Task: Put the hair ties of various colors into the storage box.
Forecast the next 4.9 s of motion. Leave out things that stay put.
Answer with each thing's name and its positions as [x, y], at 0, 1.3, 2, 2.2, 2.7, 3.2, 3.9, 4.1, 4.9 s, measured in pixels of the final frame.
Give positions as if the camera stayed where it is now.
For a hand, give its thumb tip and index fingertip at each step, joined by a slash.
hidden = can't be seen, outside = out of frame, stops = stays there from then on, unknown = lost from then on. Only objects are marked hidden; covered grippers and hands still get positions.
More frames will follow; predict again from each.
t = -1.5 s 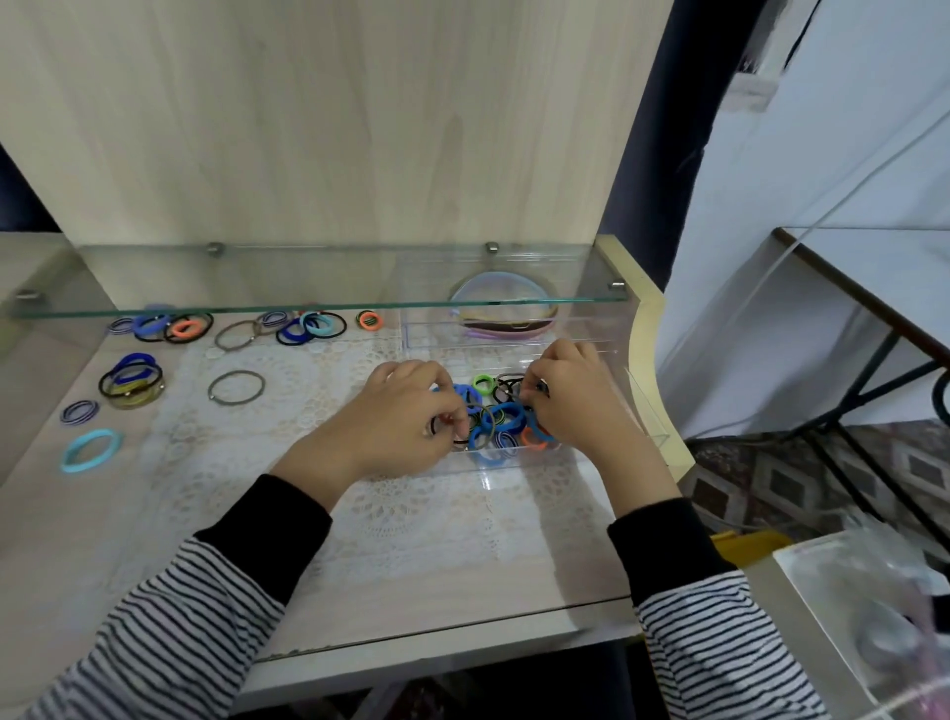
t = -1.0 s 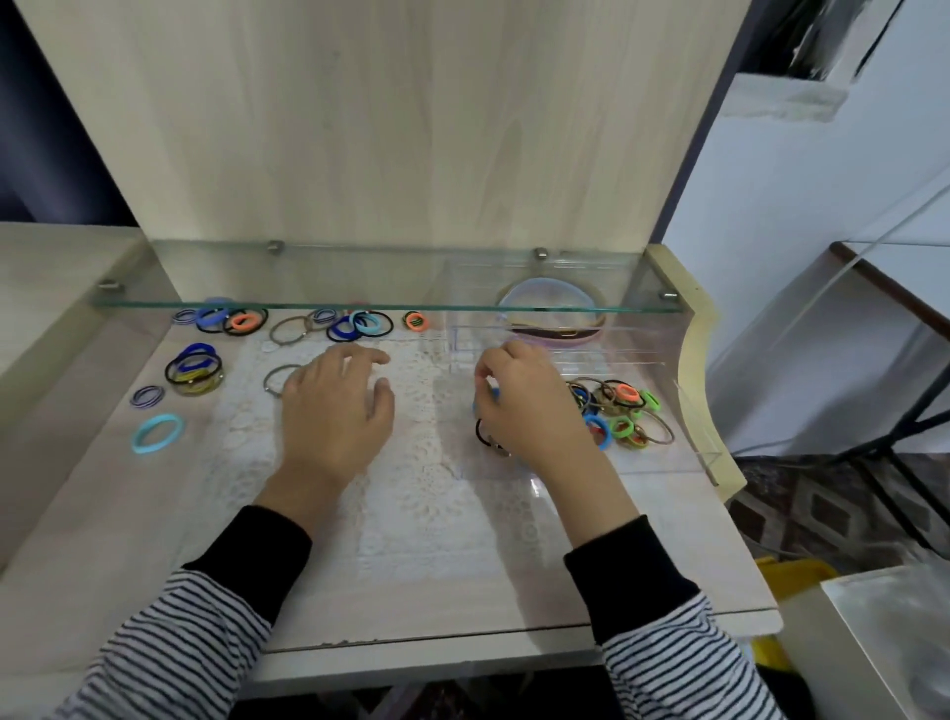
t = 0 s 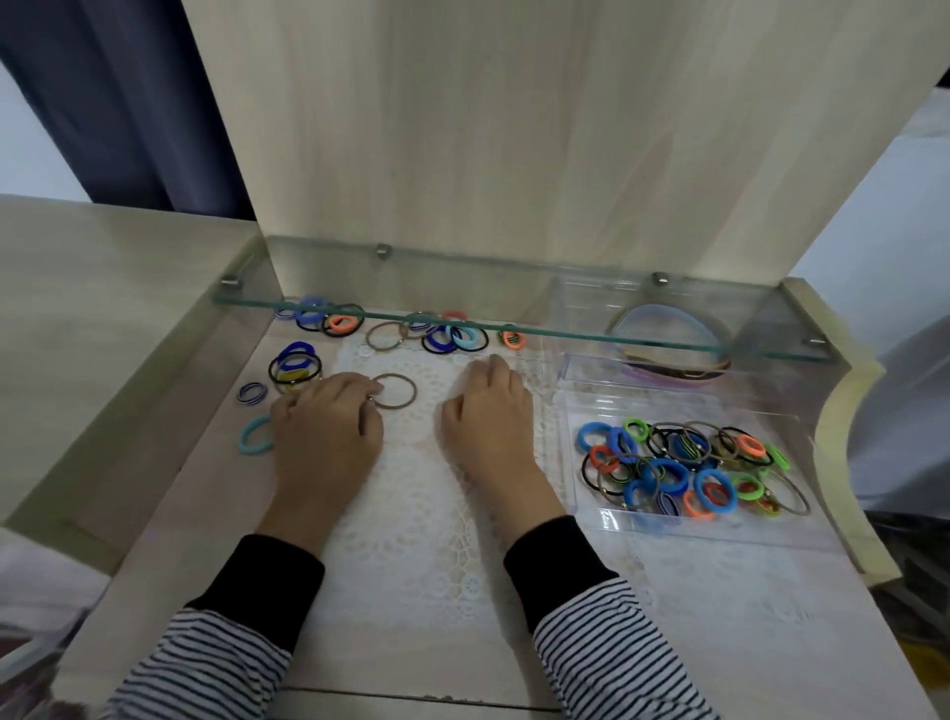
thin tan hair tie: [392, 390] [389, 382] [577, 405] [643, 425] hidden hidden hidden hidden hidden
small orange hair tie: [512, 338] [465, 385] [616, 393] [677, 431] [710, 491] stops
olive yellow hair tie: [292, 376] [292, 376] [292, 376] [292, 376] [292, 376] [292, 376] hidden hidden [344, 380]
thin black hair tie: [295, 368] [295, 368] [295, 368] [295, 368] [295, 368] [295, 368] [295, 368] [295, 368] [343, 372]
left hand: [361, 408]/[374, 392] [382, 398]/[377, 393] [558, 416]/[556, 416] [619, 437]/[621, 434] [643, 419]/[645, 418] [484, 408]/[484, 395] [306, 401]/[296, 381] [300, 400]/[294, 376] [340, 389]/[342, 372]
right hand: [461, 397]/[480, 360] [491, 405]/[478, 382] [633, 399]/[633, 399] [704, 435]/[695, 430] [711, 486]/[704, 485] [574, 415]/[565, 401] [447, 387]/[475, 352] [457, 369]/[477, 335] [465, 385]/[467, 372]

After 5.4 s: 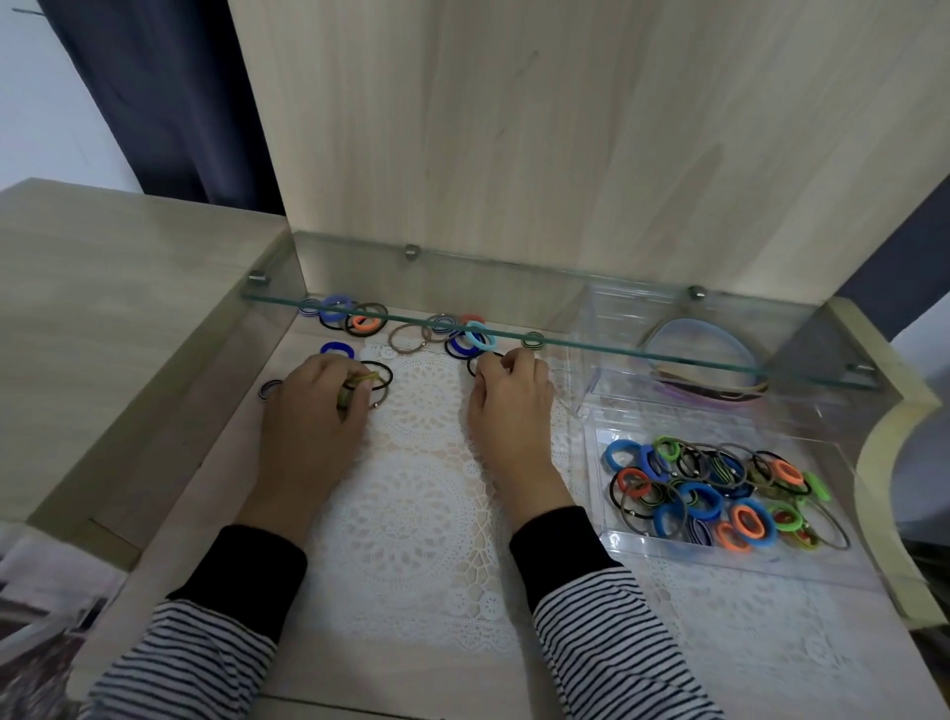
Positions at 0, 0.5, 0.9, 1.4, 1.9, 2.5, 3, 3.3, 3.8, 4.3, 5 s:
olive yellow hair tie: [358, 380] [389, 386] [487, 401] [698, 472] [769, 530] [753, 530] [740, 529] stops
thin black hair tie: [485, 367] [465, 386] [537, 399] [728, 424] [775, 470] [831, 524] stops
light blue hair tie: [478, 337] [478, 337] [478, 337] [478, 337] [478, 337] [478, 337] [478, 337] [478, 337] [478, 337] [476, 338] [481, 369]
left hand: [359, 382]/[362, 376] [381, 388]/[382, 380] [477, 404]/[476, 393] [682, 472]/[682, 466] [749, 510]/[749, 505] [663, 446]/[671, 440] [431, 407]/[415, 374] [373, 397]/[355, 373] [351, 395]/[357, 383] [360, 391]/[364, 383] [370, 387]/[370, 380]
right hand: [490, 388]/[486, 378] [479, 414]/[475, 405] [552, 424]/[553, 414] [748, 442]/[750, 443] [858, 511]/[845, 502] [757, 456]/[754, 441] [525, 424]/[523, 396] [481, 434]/[503, 393] [467, 393]/[497, 354] [481, 363]/[494, 337] [493, 400]/[494, 384]

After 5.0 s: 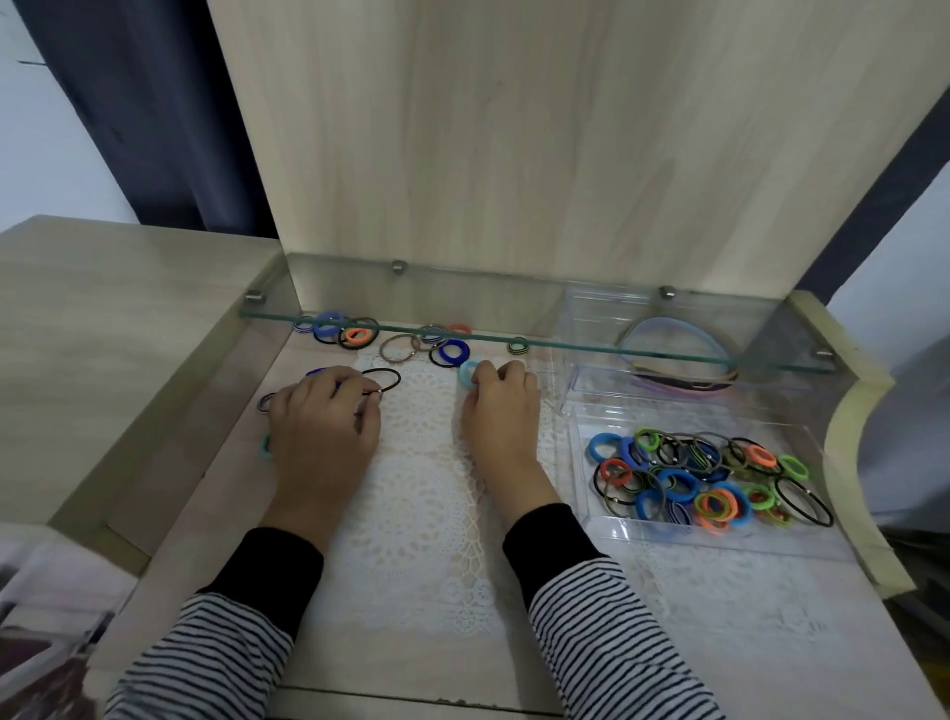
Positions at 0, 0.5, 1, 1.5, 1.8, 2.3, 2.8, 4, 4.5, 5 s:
thin black hair tie: [377, 382] [390, 377] [600, 416] [621, 445] [622, 447] [620, 446] [610, 441] stops
light blue hair tie: [469, 374] [509, 376] [641, 401] [727, 474] [741, 491] [735, 486] hidden [741, 493] stops
left hand: [363, 395]/[363, 389] [378, 390]/[374, 384] [588, 427]/[589, 423] [614, 442]/[612, 437] [603, 436]/[604, 431] [600, 449]/[605, 443] [579, 433]/[589, 417] [375, 422]/[357, 402] [378, 424]/[380, 416] [360, 424]/[367, 410]
right hand: [482, 402]/[481, 388] [527, 399]/[521, 385] [660, 417]/[648, 408] [750, 489]/[744, 496] [774, 495]/[750, 499] [710, 491]/[696, 475] [686, 451]/[680, 448] [443, 414]/[470, 371] [455, 376]/[463, 345] [458, 375]/[463, 362]

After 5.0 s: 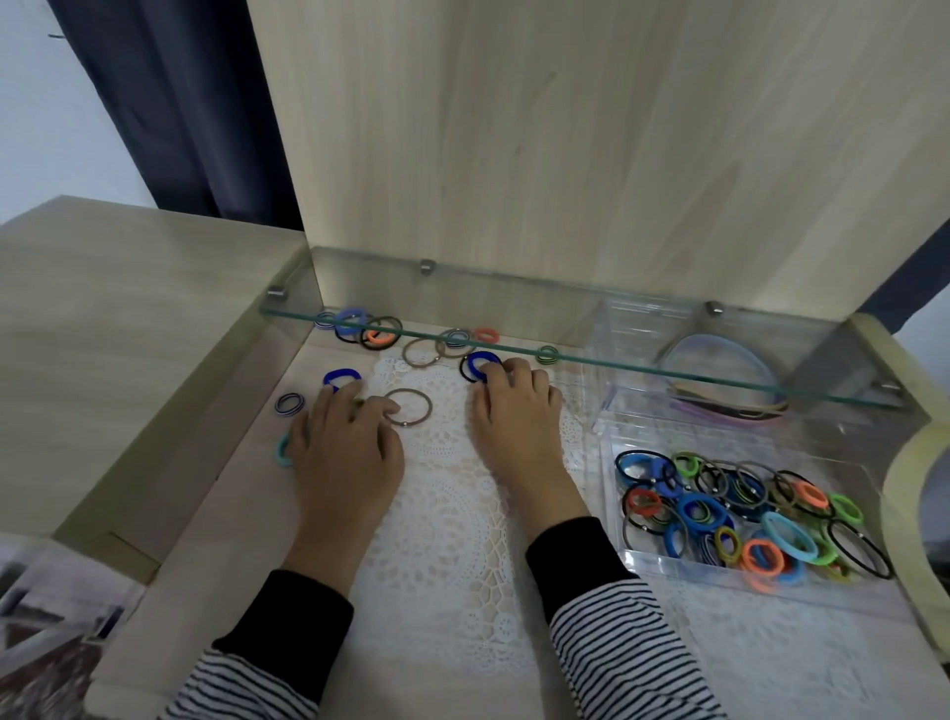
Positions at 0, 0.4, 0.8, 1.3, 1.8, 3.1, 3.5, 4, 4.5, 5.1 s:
thin tan hair tie: [405, 407] [410, 405] [405, 408] [423, 417] [507, 430] hidden hidden hidden hidden hidden
dark blue hair tie: [484, 364] [480, 375] [476, 378] [468, 408] [537, 419] [816, 483] [824, 488] stops
thin black hair tie: [475, 368] [476, 381] [473, 386] [482, 383] [482, 383] [482, 383] [482, 383] [482, 383] [482, 383] [494, 407]
left hand: [379, 431]/[387, 416] [401, 435]/[400, 425] [400, 433]/[398, 427] [402, 422]/[395, 419] [479, 432]/[473, 426] [733, 523]/[729, 515] [596, 449]/[603, 448] [397, 415]/[384, 388] [382, 421]/[392, 390] [382, 428]/[380, 421]
right hand: [484, 385]/[489, 370] [493, 397]/[492, 383] [492, 401]/[489, 387] [492, 446]/[488, 427] [578, 455]/[569, 436] [861, 491]/[856, 476] [741, 444]/[744, 424] [527, 435]/[534, 382] [491, 424]/[498, 387] [476, 425]/[486, 420]

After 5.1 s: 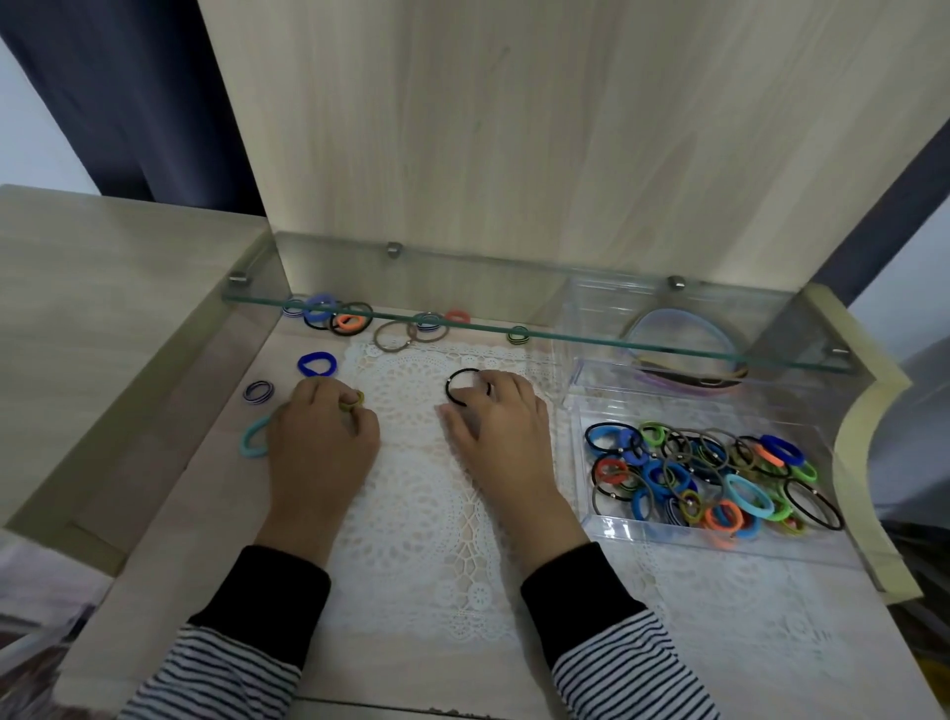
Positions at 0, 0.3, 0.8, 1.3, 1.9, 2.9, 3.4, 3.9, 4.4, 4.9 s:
thin black hair tie: [466, 387] [463, 397] [451, 394] [509, 393] [710, 422] hidden hidden hidden hidden hidden
olive yellow hair tie: [350, 399] [380, 398] [393, 401] [487, 406] hidden hidden hidden hidden hidden hidden
small dark green hair tie: [518, 336] [518, 336] [518, 336] [518, 336] [518, 336] [518, 336] [518, 336] [518, 336] [507, 334] [482, 362]
left hand: [354, 412]/[352, 405] [369, 409]/[375, 406] [387, 401]/[380, 403] [471, 409]/[467, 406] [610, 445]/[600, 447] [554, 432]/[550, 419] [411, 432]/[382, 406] [379, 403]/[331, 368] [368, 399]/[333, 370] [348, 395]/[334, 370]
right hand: [448, 405]/[458, 400] [446, 410]/[464, 404] [457, 412]/[461, 411] [523, 406]/[526, 406] [729, 441]/[732, 445] [677, 439]/[666, 421] [470, 436]/[480, 403] [455, 391]/[491, 352] [476, 361]/[505, 333] [484, 373]/[489, 357]

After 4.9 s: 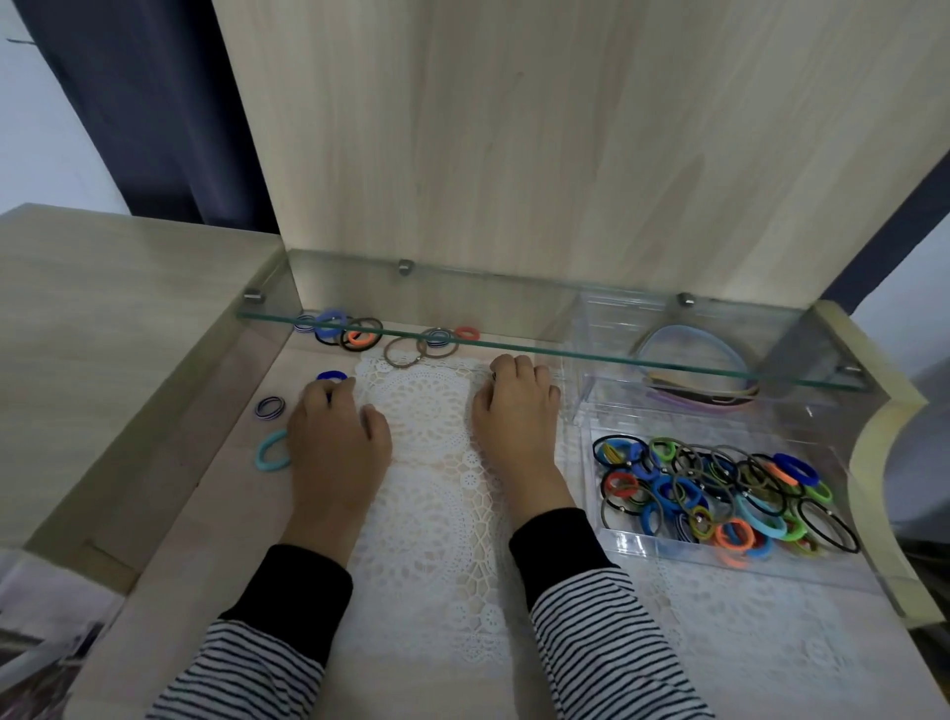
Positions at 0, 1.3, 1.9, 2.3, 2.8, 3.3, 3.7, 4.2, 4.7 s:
dark blue hair tie: [331, 380] [331, 387] [415, 379] [578, 424] [618, 480] [629, 507] [626, 506] stops
small dark green hair tie: [491, 377] [495, 394] [488, 412] [616, 402] hidden hidden hidden hidden hidden
left hand: [358, 411]/[344, 386] [319, 406]/[316, 407] [401, 388]/[401, 380] [568, 438]/[573, 435] [617, 469]/[617, 478] [639, 468]/[641, 474] [497, 438]/[478, 400] [391, 465]/[332, 439] [296, 462]/[293, 408]
right hand: [494, 389]/[499, 373] [501, 417]/[505, 405] [506, 428]/[501, 418] [639, 426]/[638, 418] [833, 514]/[827, 502] [827, 484]/[831, 486] [612, 440]/[621, 420] [441, 467]/[448, 435] [405, 415]/[423, 365]

